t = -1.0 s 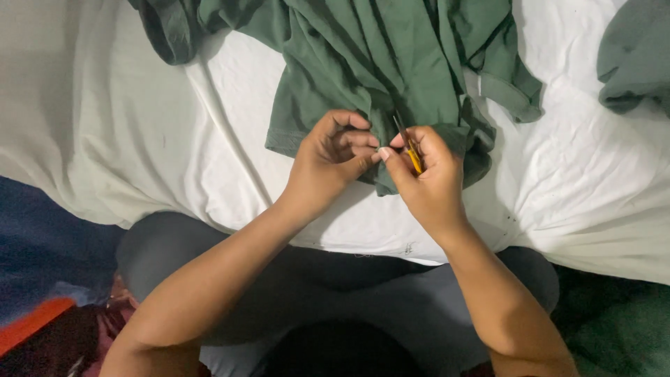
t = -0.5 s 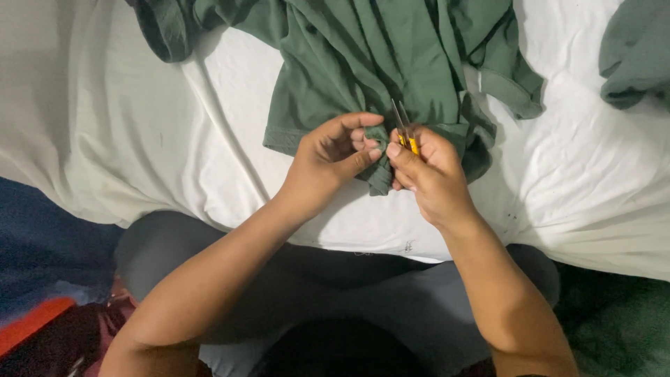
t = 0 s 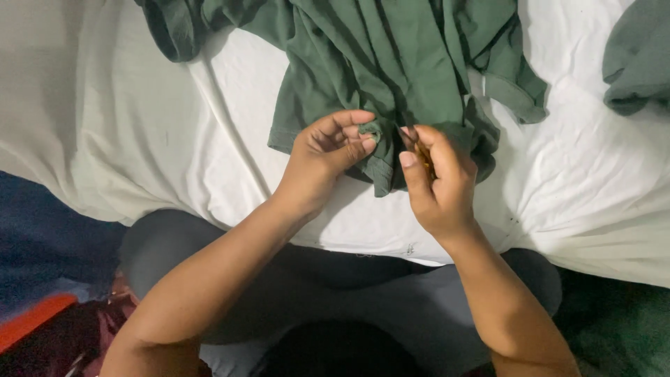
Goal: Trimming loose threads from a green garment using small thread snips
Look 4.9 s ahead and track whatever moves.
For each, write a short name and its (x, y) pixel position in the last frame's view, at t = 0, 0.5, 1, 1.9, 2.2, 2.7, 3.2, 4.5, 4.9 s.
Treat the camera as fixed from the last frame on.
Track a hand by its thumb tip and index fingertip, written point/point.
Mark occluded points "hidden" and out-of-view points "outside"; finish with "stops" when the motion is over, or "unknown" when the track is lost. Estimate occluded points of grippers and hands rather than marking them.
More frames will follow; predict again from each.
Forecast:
yellow-handled thread snips: (421, 155) (399, 152) (399, 151) (433, 152) (407, 179) (365, 248) (426, 176) (441, 160) (422, 178)
left hand: (375, 144)/(369, 117) (372, 139)/(367, 111) (370, 140)/(366, 113) (362, 137)/(365, 104) (377, 158)/(378, 107) (368, 144)/(362, 96) (372, 153)/(364, 95) (381, 166)/(381, 116) (394, 165)/(392, 154)
right hand: (407, 149)/(406, 129) (387, 155)/(393, 136) (387, 153)/(391, 138) (417, 148)/(418, 132) (385, 163)/(398, 152) (350, 233)/(353, 231) (405, 154)/(403, 152) (418, 145)/(412, 151) (400, 159)/(400, 162)

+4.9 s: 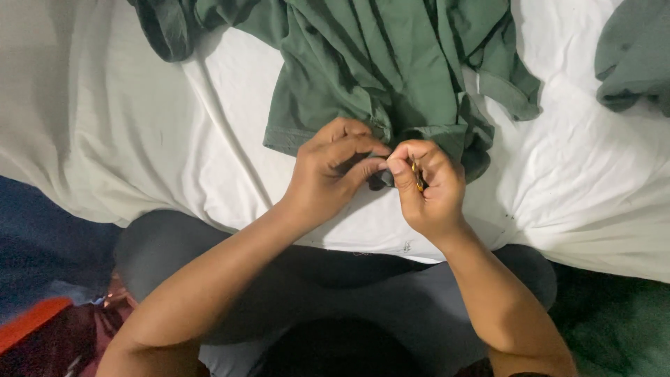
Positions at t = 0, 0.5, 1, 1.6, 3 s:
yellow-handled thread snips: (417, 175) (432, 140) (384, 173) (388, 174) (398, 150)
left hand: (389, 162)/(387, 151) (362, 130)/(361, 131) (352, 125)/(352, 128) (356, 130)/(356, 135) (366, 141)/(362, 120)
right hand: (395, 156)/(395, 159) (428, 141)/(411, 133) (392, 161)/(367, 170) (391, 157)/(371, 170) (389, 159)/(403, 140)

